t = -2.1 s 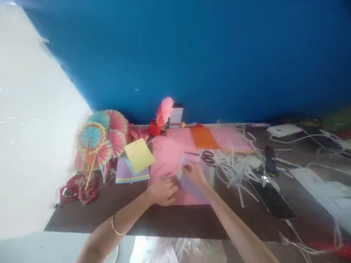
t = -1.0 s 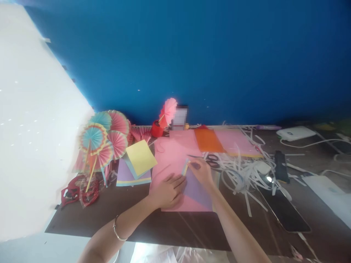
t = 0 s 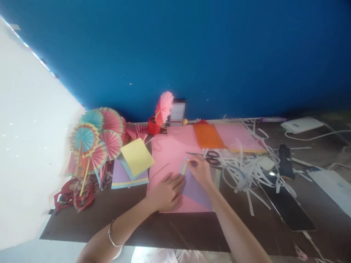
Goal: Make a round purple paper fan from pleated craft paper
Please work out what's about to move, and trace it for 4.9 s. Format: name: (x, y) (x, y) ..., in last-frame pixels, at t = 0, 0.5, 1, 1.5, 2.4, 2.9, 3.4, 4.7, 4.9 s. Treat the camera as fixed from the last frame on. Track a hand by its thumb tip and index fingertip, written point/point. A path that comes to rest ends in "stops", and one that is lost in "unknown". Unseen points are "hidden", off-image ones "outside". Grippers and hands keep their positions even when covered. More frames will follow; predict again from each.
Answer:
purple paper sheet with yellow and blue edges: (199, 186) (199, 185) (198, 186) (198, 190) (187, 194) (186, 194) (183, 175) (179, 172) (179, 171)
left hand: (181, 195)/(187, 180) (180, 195)/(187, 180) (179, 199)/(187, 187) (178, 199)/(185, 186) (169, 174)/(169, 175) (169, 174)/(169, 172) (166, 174)/(161, 162) (162, 185)/(171, 183) (160, 185)/(170, 179)
right hand: (189, 160)/(189, 163) (189, 160)/(189, 162) (182, 162)/(186, 155) (187, 156)/(188, 156) (192, 175)/(193, 174) (191, 173)/(190, 172) unknown

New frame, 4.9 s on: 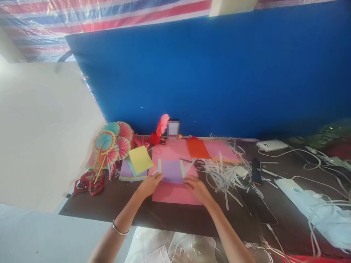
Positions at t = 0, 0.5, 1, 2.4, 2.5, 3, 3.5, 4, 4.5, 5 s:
left hand: (157, 182)/(165, 178) (159, 184)/(164, 186) (159, 183)/(162, 185) (158, 179)/(157, 181) stops

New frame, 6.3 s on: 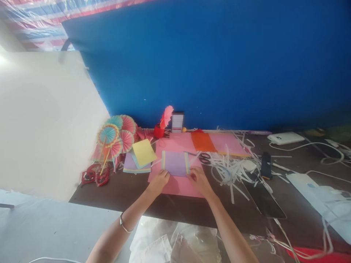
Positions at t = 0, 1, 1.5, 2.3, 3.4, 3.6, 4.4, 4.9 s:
purple paper sheet with yellow and blue edges: (175, 164) (176, 163) (176, 163) (175, 163) (182, 172) (185, 167) (227, 156) (224, 159)
white paper strip: (156, 163) (156, 163) (156, 163) (156, 163) hidden hidden (146, 159) (137, 162)
white paper strip: (194, 159) (194, 159) (194, 159) (194, 159) (194, 159) (194, 159) (194, 159) (199, 169)
left hand: (162, 178)/(168, 177) (175, 189)/(178, 176) (173, 187)/(171, 173) (158, 175)/(163, 172) (167, 165)/(167, 163) unknown
right hand: (188, 174)/(192, 178) (174, 185)/(169, 175) (183, 188)/(180, 176) (188, 178)/(183, 178) (195, 158)/(192, 158) (201, 154)/(199, 153) (255, 164)/(253, 163) (250, 167)/(250, 166)

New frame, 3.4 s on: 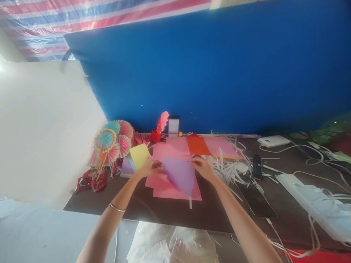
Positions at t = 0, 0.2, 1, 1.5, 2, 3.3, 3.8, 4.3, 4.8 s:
purple paper sheet with yellow and blue edges: (179, 175) (182, 170) (220, 158) (217, 161) (181, 179) (168, 180) stops
white paper strip: hidden hidden (144, 162) (134, 165) stops
white paper strip: (190, 162) (190, 162) (190, 162) (195, 172) hidden (188, 189) stops
right hand: (190, 161)/(188, 161) (196, 157)/(194, 156) (245, 165)/(244, 164) (241, 168)/(241, 167) (194, 163)/(192, 165) (182, 168)/(178, 170) (180, 171)/(179, 174) (178, 168)/(178, 169) (180, 165)/(180, 164)

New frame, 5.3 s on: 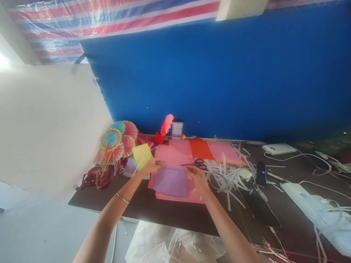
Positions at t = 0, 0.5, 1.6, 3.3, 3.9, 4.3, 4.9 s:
purple paper sheet with yellow and blue edges: (172, 181) (173, 181) (175, 158) (171, 168) stops
left hand: (166, 166)/(166, 162) (167, 165)/(168, 163) (163, 167)/(168, 167) (160, 174)/(160, 175) unknown
right hand: (186, 168)/(185, 166) (181, 169)/(180, 167) (191, 170)/(185, 169) (179, 178)/(179, 181) (180, 176)/(182, 178) (180, 176)/(182, 178) (180, 175)/(180, 176)

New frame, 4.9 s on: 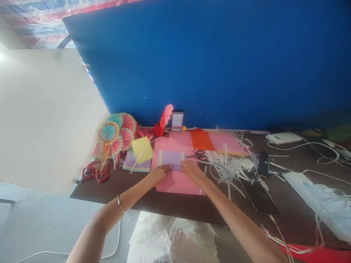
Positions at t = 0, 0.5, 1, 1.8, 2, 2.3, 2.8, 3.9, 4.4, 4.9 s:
purple paper sheet with yellow and blue edges: (172, 160) (171, 160) (172, 161) (159, 141) (161, 143) (170, 167) (172, 176) (170, 173) stops
large pink paper sheet: (180, 177) (180, 177) (180, 177) (190, 181) stops
left hand: (164, 171)/(172, 169) (163, 173)/(172, 168) (163, 171)/(170, 168) (152, 149)/(153, 149) (152, 151)/(154, 150) (158, 157)/(162, 159) (162, 163)/(164, 165) (160, 163)/(163, 163) (156, 162)/(164, 163) (157, 162)/(161, 163)
right hand: (181, 167)/(180, 168) (172, 180)/(172, 169) (183, 176)/(180, 170) (201, 170)/(195, 163) (188, 171)/(184, 162) (180, 157)/(178, 146) (181, 162)/(179, 163) (184, 164)/(180, 165) (188, 166)/(180, 166) (188, 168)/(181, 168)

